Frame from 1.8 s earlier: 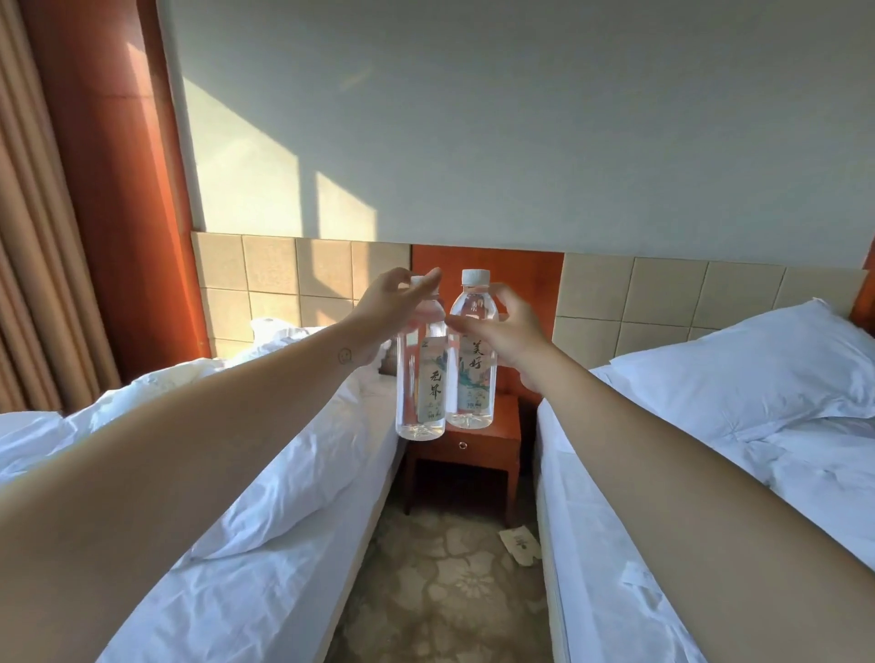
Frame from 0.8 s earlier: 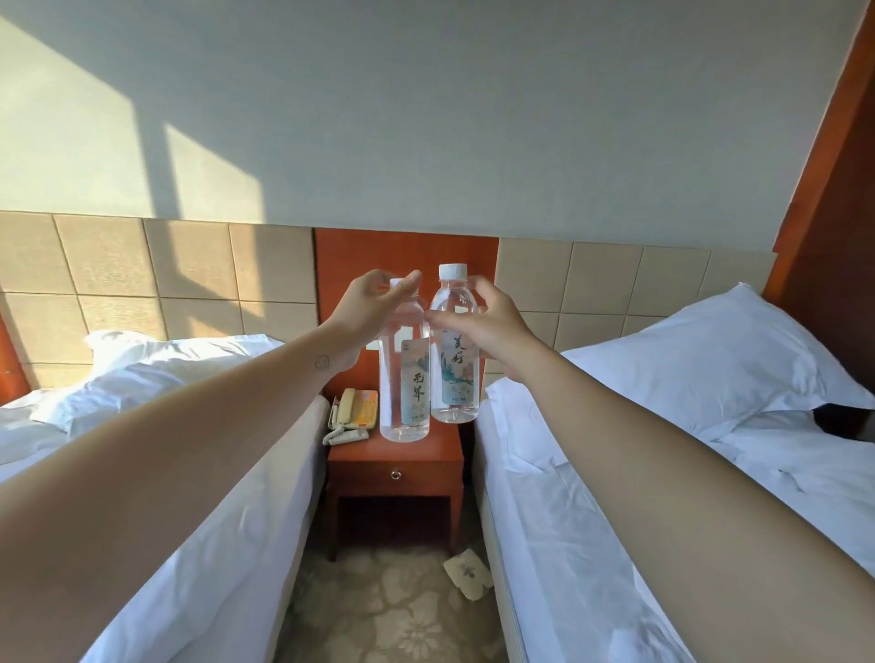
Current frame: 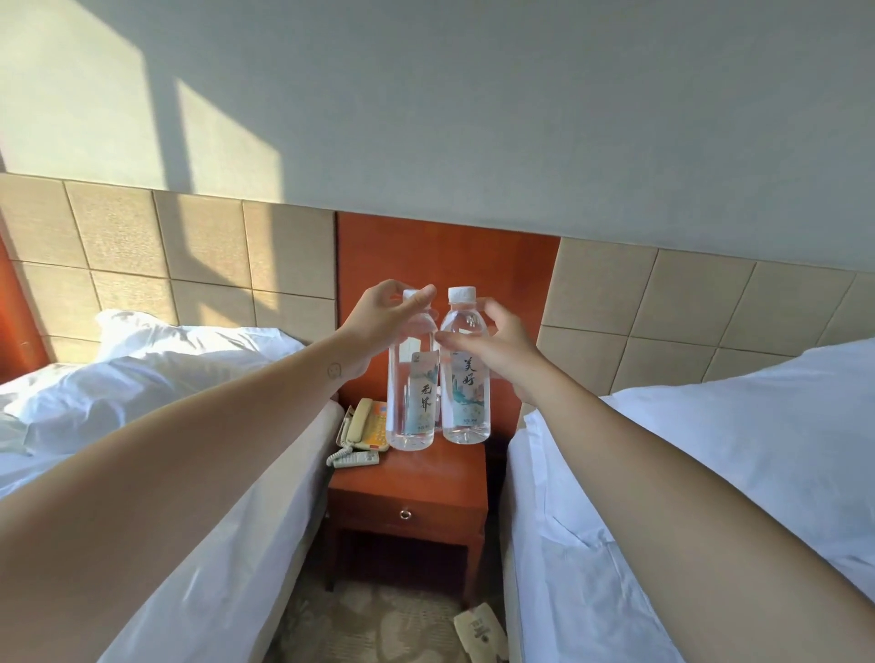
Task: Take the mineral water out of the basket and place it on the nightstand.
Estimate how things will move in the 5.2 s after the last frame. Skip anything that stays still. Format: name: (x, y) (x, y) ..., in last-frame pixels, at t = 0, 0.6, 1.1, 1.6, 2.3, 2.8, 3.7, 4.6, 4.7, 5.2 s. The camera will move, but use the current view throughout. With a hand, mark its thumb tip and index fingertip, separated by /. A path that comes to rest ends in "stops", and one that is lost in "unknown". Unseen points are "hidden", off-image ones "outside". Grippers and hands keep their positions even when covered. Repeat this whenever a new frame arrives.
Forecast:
clear water bottle with white cap: (412, 376) (384, 312) (400, 315) (445, 316) (441, 382) (419, 434) (412, 436) (412, 427) stops
clear water bottle with white cap: (465, 369) (418, 304) (428, 309) (468, 311) (461, 375) (438, 428) (430, 435) stops
left hand: (436, 288)/(425, 299) (404, 247)/(399, 258) (417, 259)/(415, 270) (459, 273)/(454, 280) (452, 348)/(448, 351) (430, 409)/(428, 409) (421, 416)/(422, 411) (422, 417)/(423, 401) (422, 419)/(422, 402) (411, 385)/(408, 373)
right hand: (434, 331)/(452, 310) (396, 271)/(415, 261) (411, 280)/(427, 273) (455, 290)/(467, 283) (449, 362)/(459, 353) (427, 420)/(437, 408) (421, 429)/(427, 420) (418, 426)/(431, 409) (416, 424)/(430, 409) (444, 389)/(441, 377)

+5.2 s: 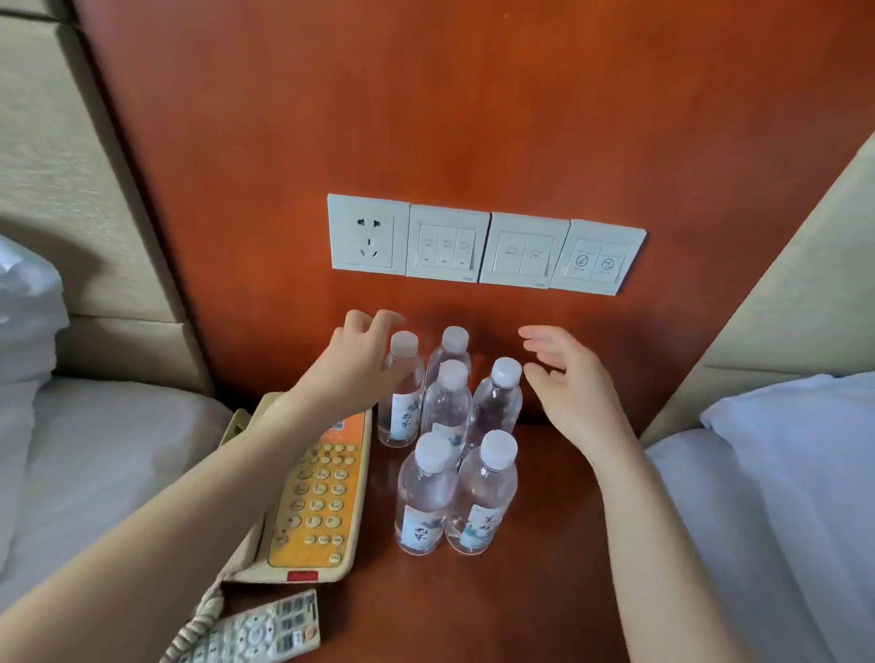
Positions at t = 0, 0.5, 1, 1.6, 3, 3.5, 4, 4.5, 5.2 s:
clear water bottle with white cap: (401, 392) (405, 379) (431, 371) (432, 366) (434, 367) (432, 390) stops
clear water bottle with white cap: (450, 355) (444, 355) (476, 362) (478, 355) (485, 352) (499, 373) stops
clear water bottle with white cap: (446, 409) (446, 409) (446, 409) (446, 409) (446, 409) (456, 411) (521, 394) (528, 376) (532, 372)
clear water bottle with white cap: (496, 405) (496, 405) (496, 405) (496, 405) (496, 405) (499, 404) (553, 399) (563, 386) (568, 387)
left hand: (416, 356)/(402, 315) (413, 361)/(416, 331) (448, 356)/(443, 324) (448, 354)/(442, 325) (450, 356)/(450, 320) (487, 407)/(473, 360) (537, 371)/(529, 347) (535, 349)/(527, 329) (528, 336)/(532, 317)
right hand: (530, 367)/(516, 329) (448, 346)/(436, 327) (469, 345)/(472, 325) (467, 339)/(493, 326) (480, 340)/(486, 316) (488, 392)/(499, 367) (555, 375)/(557, 355) (564, 358)/(574, 346) (564, 353)/(576, 338)

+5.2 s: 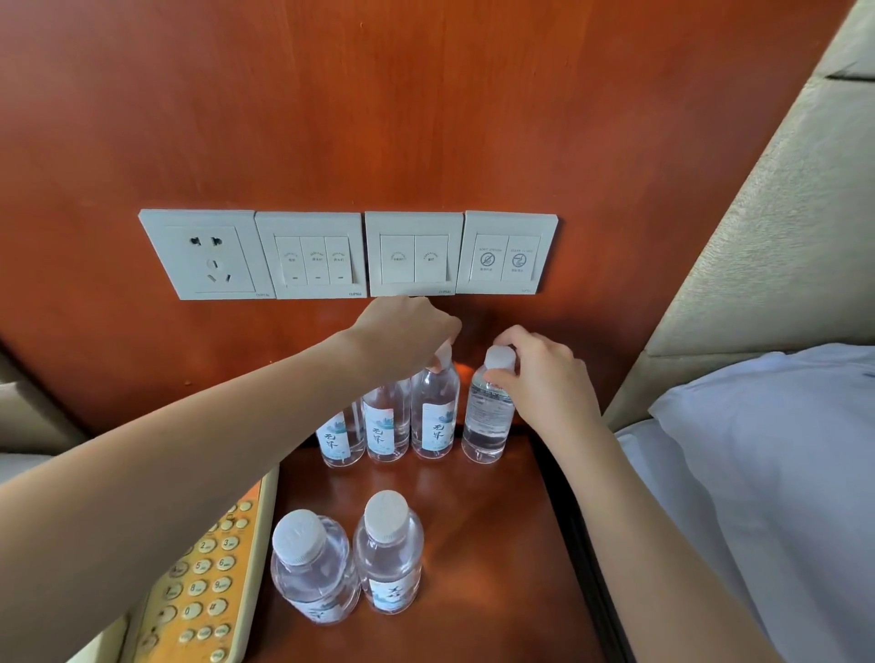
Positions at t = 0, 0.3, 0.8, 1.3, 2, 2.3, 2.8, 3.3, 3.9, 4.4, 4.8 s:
clear water bottle with white cap: (339, 427) (339, 427) (339, 427) (339, 427) (331, 412) (331, 412) (329, 414) (329, 414) (317, 414) (316, 415) (320, 446)
clear water bottle with white cap: (386, 414) (386, 414) (386, 414) (386, 414) (372, 414) (376, 411) (384, 391) stops
clear water bottle with white cap: (435, 405) (434, 407) (433, 408) (410, 435) stops
clear water bottle with white cap: (489, 407) (492, 420) (481, 406) (483, 401) (485, 391) (485, 391) (483, 402) (476, 454) (348, 455) (347, 450) (341, 460)
left hand: (443, 350)/(447, 326) (442, 348)/(448, 327) (436, 347)/(448, 331) (432, 359)/(440, 312) (328, 369)/(336, 347) (334, 370)/(340, 346) (332, 367)/(337, 336) (329, 364)/(336, 338) (330, 364)/(334, 340) (334, 365)/(332, 342) (330, 354)/(364, 323)
right hand: (485, 366)/(499, 346) (471, 362)/(516, 356) (469, 364)/(499, 348) (475, 360)/(500, 343) (374, 356)/(368, 340) (377, 361)/(369, 341) (484, 365)/(478, 338) (467, 399)/(454, 378) (342, 407)/(327, 382) (341, 394)/(316, 361) (343, 440)/(372, 418)

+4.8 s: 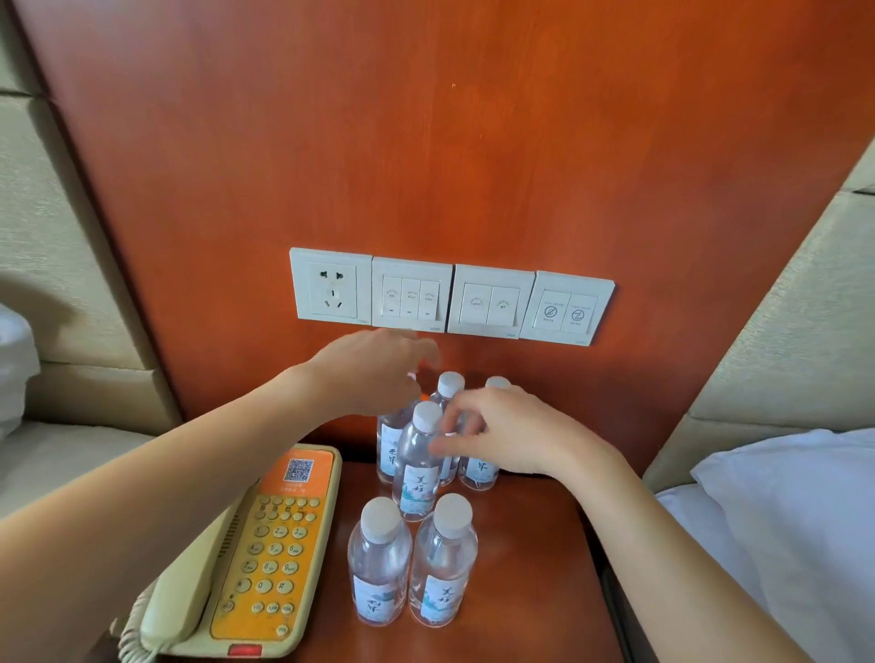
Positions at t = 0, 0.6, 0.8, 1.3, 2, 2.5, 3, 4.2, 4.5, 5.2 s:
clear water bottle with white cap: (379, 563) (379, 563) (379, 563) (379, 563) (379, 563) (379, 567) (393, 568) (440, 510) stops
clear water bottle with white cap: (443, 562) (456, 540) (475, 496) (465, 464) (466, 464) (467, 471) stops
clear water bottle with white cap: (418, 463) (423, 494) (423, 496) (426, 493) (432, 501) (451, 594) stops
left hand: (412, 376)/(441, 354) (424, 427)/(445, 409) (426, 427)/(443, 411) (426, 423)/(442, 410) (433, 432)/(441, 403) (416, 533)/(404, 472) (409, 541)/(421, 500) (447, 472)/(468, 440) (447, 469)/(472, 438) (461, 478)/(433, 370)
right hand: (424, 445)/(444, 433) (457, 492)/(463, 487) (469, 454)/(469, 440) (461, 416)/(462, 399) (476, 420)/(469, 400) (464, 439)/(461, 398) (470, 447)/(459, 409) (474, 457)/(464, 414) (475, 456)/(465, 419) (469, 449)/(467, 413)

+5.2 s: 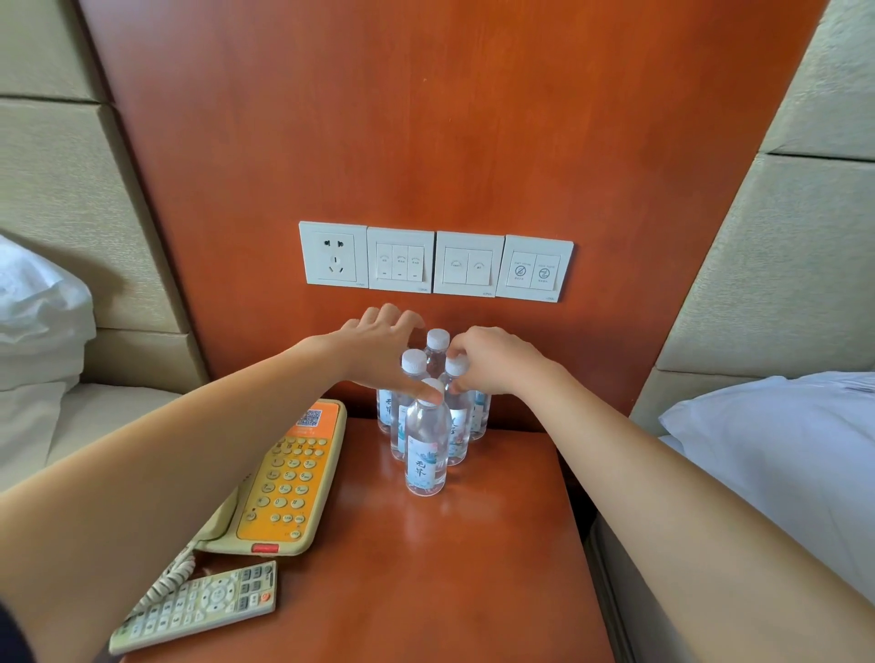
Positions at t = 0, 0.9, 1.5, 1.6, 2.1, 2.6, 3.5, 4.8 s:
clear water bottle with white cap: (427, 440) (427, 437) (427, 434) (429, 434) (435, 435) (448, 436) (453, 438) (454, 443)
clear water bottle with white cap: (457, 413) (456, 402) (456, 406) (458, 406) (464, 405) (476, 403) (480, 404) (486, 398)
clear water bottle with white cap: (388, 405) (393, 372) (391, 370) (393, 370) (401, 369) (412, 369) (415, 369) (419, 359)
clear water bottle with white cap: (436, 355) (437, 351) (436, 353) (437, 353) (444, 356) (455, 356) stops
clear water bottle with white cap: (479, 410) (478, 374) (475, 374) (477, 374) (485, 374) (498, 376) (501, 376) (504, 365)
clear water bottle with white cap: (406, 410) (414, 379) (408, 376) (408, 376) (414, 383) (429, 391) (433, 394) (432, 376)
left hand: (438, 400)/(420, 324) (420, 469)/(378, 360) (429, 465)/(386, 369) (430, 467)/(390, 368) (436, 466)/(394, 375) (446, 469)/(406, 377) (453, 471)/(403, 375) (441, 413)/(467, 369)
right hand: (449, 384)/(449, 357) (442, 460)/(495, 368) (427, 470)/(492, 378) (428, 468)/(493, 377) (436, 468)/(502, 376) (451, 470)/(509, 384) (456, 473)/(514, 384) (478, 413)/(453, 382)

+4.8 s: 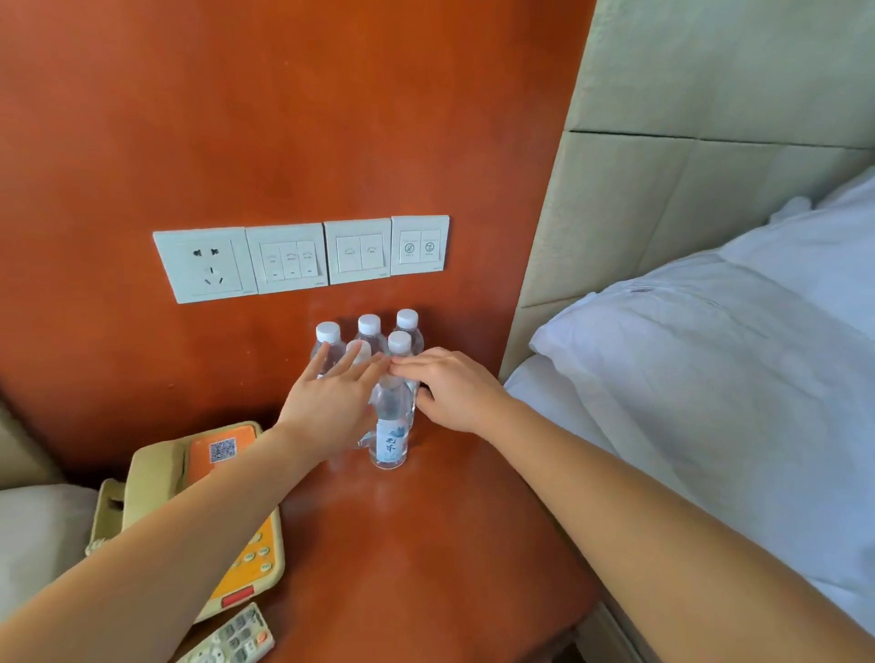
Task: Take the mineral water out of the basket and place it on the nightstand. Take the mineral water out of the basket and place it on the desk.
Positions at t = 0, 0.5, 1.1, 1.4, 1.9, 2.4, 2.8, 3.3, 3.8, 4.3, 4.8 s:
left hand: (378, 397)/(390, 349) (371, 411)/(379, 346) (401, 363)/(404, 289) (494, 215)/(499, 134) outside unknown
right hand: (418, 385)/(384, 365) (425, 398)/(391, 353) (475, 345)/(432, 296) (608, 224)/(553, 172) outside unknown

